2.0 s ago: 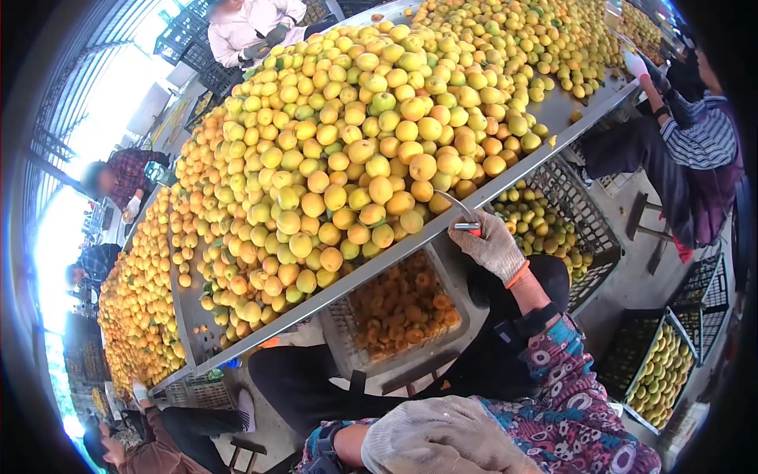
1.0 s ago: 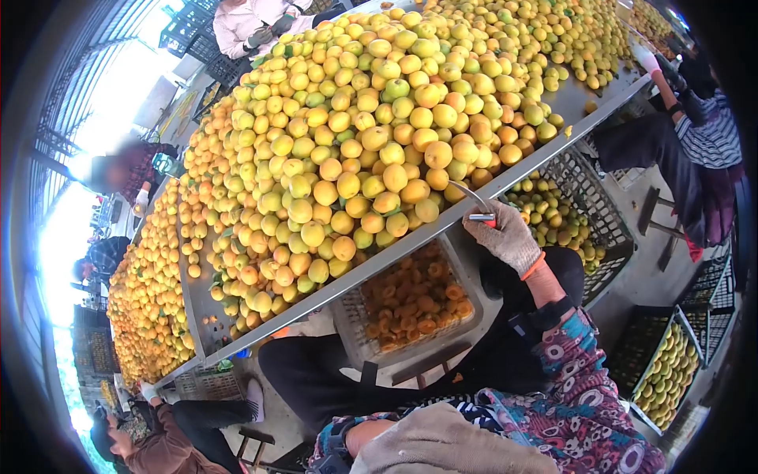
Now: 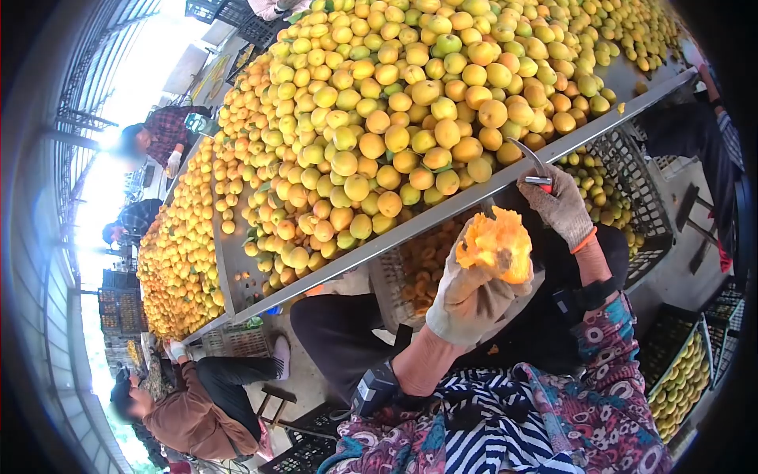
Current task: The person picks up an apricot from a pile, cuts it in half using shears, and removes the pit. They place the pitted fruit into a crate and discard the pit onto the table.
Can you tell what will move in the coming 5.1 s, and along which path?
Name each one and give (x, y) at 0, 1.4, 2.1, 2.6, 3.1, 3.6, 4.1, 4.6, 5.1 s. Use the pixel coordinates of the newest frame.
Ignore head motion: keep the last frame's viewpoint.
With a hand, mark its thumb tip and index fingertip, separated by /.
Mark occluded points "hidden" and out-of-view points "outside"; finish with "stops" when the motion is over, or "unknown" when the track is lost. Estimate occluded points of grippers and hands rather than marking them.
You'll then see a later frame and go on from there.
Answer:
curved knife with red handle: (540, 175) (526, 172) (525, 167) (534, 201) (529, 206) (523, 210) (517, 205) (473, 216) (452, 224)
torn orange apricot piece: (495, 245) (423, 333) (389, 319) (466, 258) (647, 248) (691, 356) (687, 291) (654, 272) (629, 271)
left hand: (474, 260)/(494, 219) (404, 342)/(413, 311) (387, 325)/(385, 308) (462, 269)/(466, 245) (642, 264)/(649, 241) (687, 363)/(695, 342) (687, 297)/(689, 275) (647, 268)/(660, 254) (624, 269)/(629, 256)
right hand: (522, 188)/(523, 185) (507, 187)/(508, 180) (508, 185)/(511, 182) (529, 214)/(526, 219) (518, 217)/(511, 216) (515, 227)/(508, 224) (504, 230)/(495, 227) (473, 237)/(465, 234) (450, 239)/(450, 232)

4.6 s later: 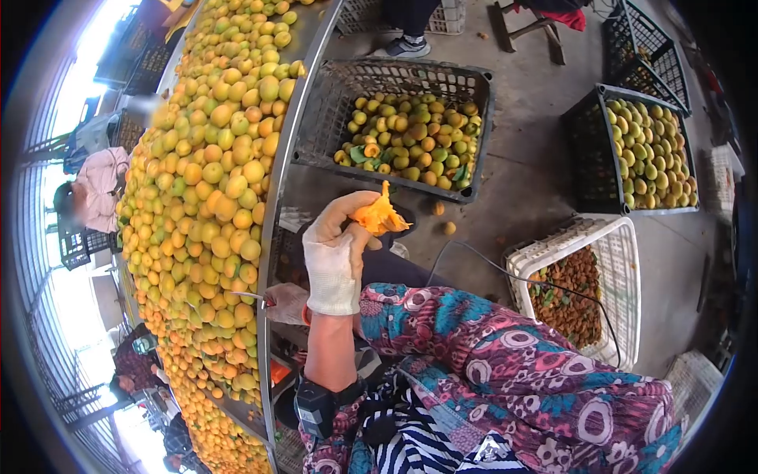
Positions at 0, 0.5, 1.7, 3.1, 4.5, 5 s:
curved knife with red handle: (261, 299) (272, 302) (291, 362) (277, 355) (240, 339) (211, 367)
torn orange apricot piece: (379, 214) (325, 265) (294, 374) (281, 381) hidden hidden
left hand: (363, 224)/(367, 193) (315, 273)/(318, 251) (300, 377)/(294, 369) (285, 368)/(281, 363) (212, 354)/(206, 351) (201, 377)/(189, 387)
right hand: (268, 313)/(272, 308) (276, 314)/(278, 305) (299, 381)/(293, 367) (279, 376)/(279, 367) (243, 345)/(249, 342) (214, 371)/(222, 370)

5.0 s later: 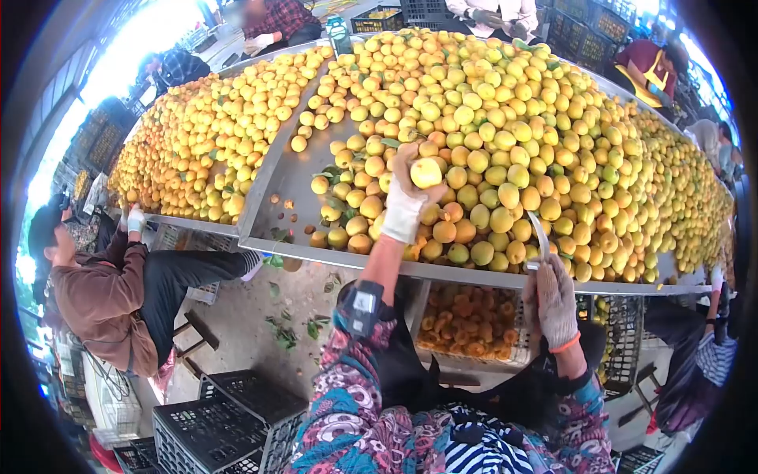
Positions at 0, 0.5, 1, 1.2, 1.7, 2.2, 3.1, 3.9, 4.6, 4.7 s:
curved knife with red handle: (544, 258) (466, 232) (441, 226) (437, 226) (425, 208) (413, 206) (390, 203) (506, 242) (549, 280) (555, 280)
yellow apricot: (426, 173) (423, 200) (399, 207) (397, 212) (395, 203) (403, 201) (390, 198) (474, 240) (493, 294) (483, 288)
left hand: (447, 183)/(416, 148) (423, 212)/(430, 179) (414, 221)/(414, 188) (415, 227)/(409, 198) (376, 195)/(415, 188) (375, 190)/(417, 186) (387, 198)/(398, 199) (468, 237)/(482, 241) (495, 294)/(507, 282) (486, 289)/(501, 284)
right hand: (542, 265)/(534, 271) (461, 243)/(465, 239) (442, 245)/(450, 233) (441, 251)/(446, 236) (414, 227)/(422, 206) (413, 224)/(424, 212) (394, 223)/(396, 212) (471, 259)/(488, 233) (533, 277)/(523, 280) (543, 281)/(530, 284)

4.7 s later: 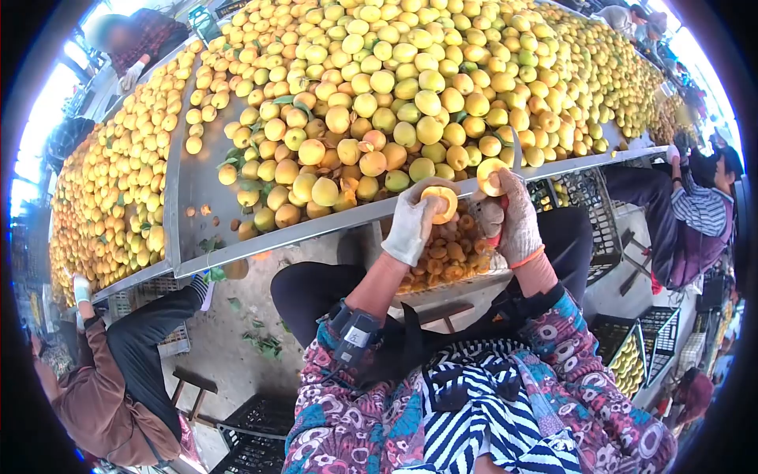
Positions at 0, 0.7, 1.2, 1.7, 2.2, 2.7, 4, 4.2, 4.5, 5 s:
curved knife with red handle: (514, 168) (526, 93) (461, 97) (373, 60) (347, 53) (342, 55) (586, 151) (513, 166) (496, 218) (565, 256)
yellow apricot: (439, 204) (432, 178) (423, 172) (368, 159) (342, 148) (306, 132) hidden hidden hidden hidden
yellow-orange apricot: hidden hidden hidden hidden hidden hidden hidden (335, 142) (434, 197) (514, 218)
left hand: (444, 203)/(457, 193) (423, 165)/(438, 160) (400, 137)/(416, 148) (358, 129)/(365, 146) (329, 127)/(338, 131) (279, 135)/(281, 127) (328, 151)/(300, 145) (353, 149)/(322, 126) (464, 223)/(434, 165) (543, 249)/(528, 189)
right hand: (502, 174)/(489, 182) (509, 81)/(483, 93) (417, 107)/(417, 91) (351, 66)/(349, 83) (333, 53)/(329, 73) (328, 49)/(321, 66) (596, 155)/(577, 178) (517, 174)/(502, 183) (497, 245)/(490, 220) (558, 281)/(564, 255)

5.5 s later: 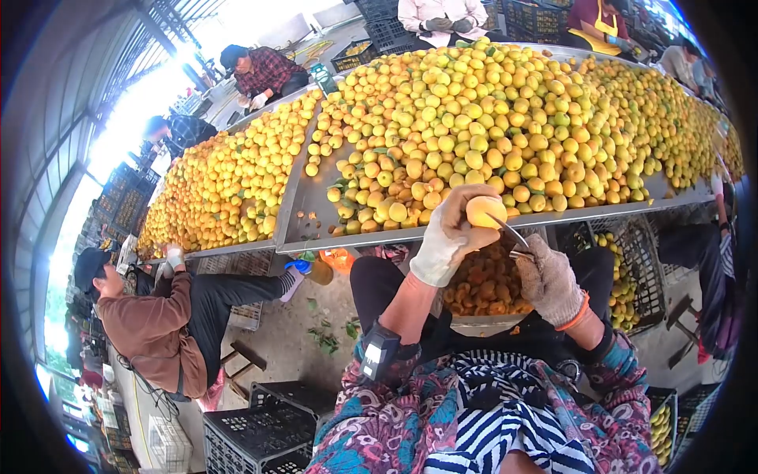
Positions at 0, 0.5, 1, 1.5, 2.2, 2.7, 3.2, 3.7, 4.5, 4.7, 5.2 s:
curved knife with red handle: (521, 245) (522, 245) (527, 244) (528, 231) (488, 217) (479, 202) (526, 197) (545, 206) (557, 225) (535, 222) (529, 214)
yellow-orange apricot: (486, 213) (480, 219) (481, 232) (490, 213) (477, 209) (469, 200) (494, 213) (505, 215) (462, 211) (463, 212) (470, 215)
left hand: (500, 240)/(492, 192) (493, 244)/(494, 204) (485, 257)/(498, 227) (503, 238)/(510, 204) (480, 203)/(482, 190) (460, 202)/(470, 178) (492, 219)/(492, 187) (486, 219)/(488, 195) (450, 211)/(448, 196) (452, 211)/(451, 194) (463, 213)/(461, 195)
right hand: (518, 263)/(519, 250) (519, 262)/(521, 247) (526, 260)/(534, 248) (523, 247)/(530, 233) (485, 230)/(492, 216) (479, 224)/(475, 206) (506, 217)/(514, 199) (528, 205)/(525, 206) (529, 230)/(535, 223) (512, 232)/(521, 221) (497, 227)/(503, 212)

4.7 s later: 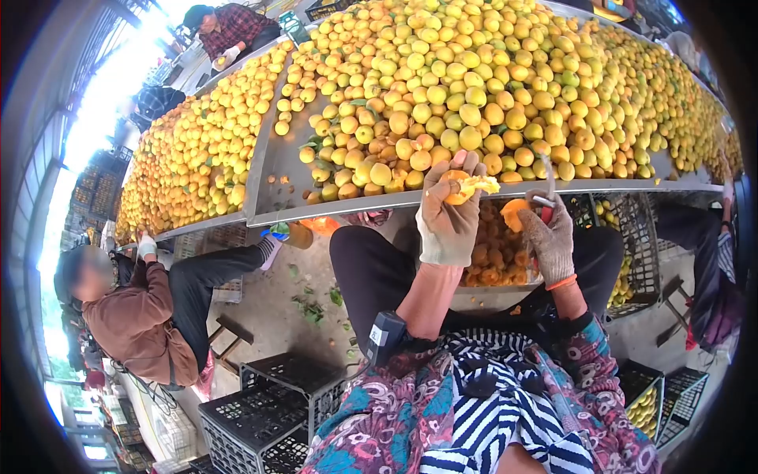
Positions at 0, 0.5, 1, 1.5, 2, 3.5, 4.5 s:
curved knife with red handle: (547, 199) (547, 195) (557, 203) (599, 209) (612, 213) (662, 176) (625, 169)
yellow-orange apricot: (465, 187) (477, 193) (501, 205) (682, 343) (676, 433) (555, 217) (536, 220)
left hand: (451, 185)/(450, 163) (469, 194)/(467, 169) (491, 200)/(492, 169) (647, 322)/(704, 249) (640, 439)/(707, 370) (551, 208)/(551, 179) (520, 175)/(535, 187)
right hand: (521, 209)/(530, 195) (508, 209)/(515, 189) (540, 209)/(532, 222) (583, 207)/(576, 220) (599, 207)/(588, 215) (660, 173)/(641, 137) (606, 168)/(608, 146)

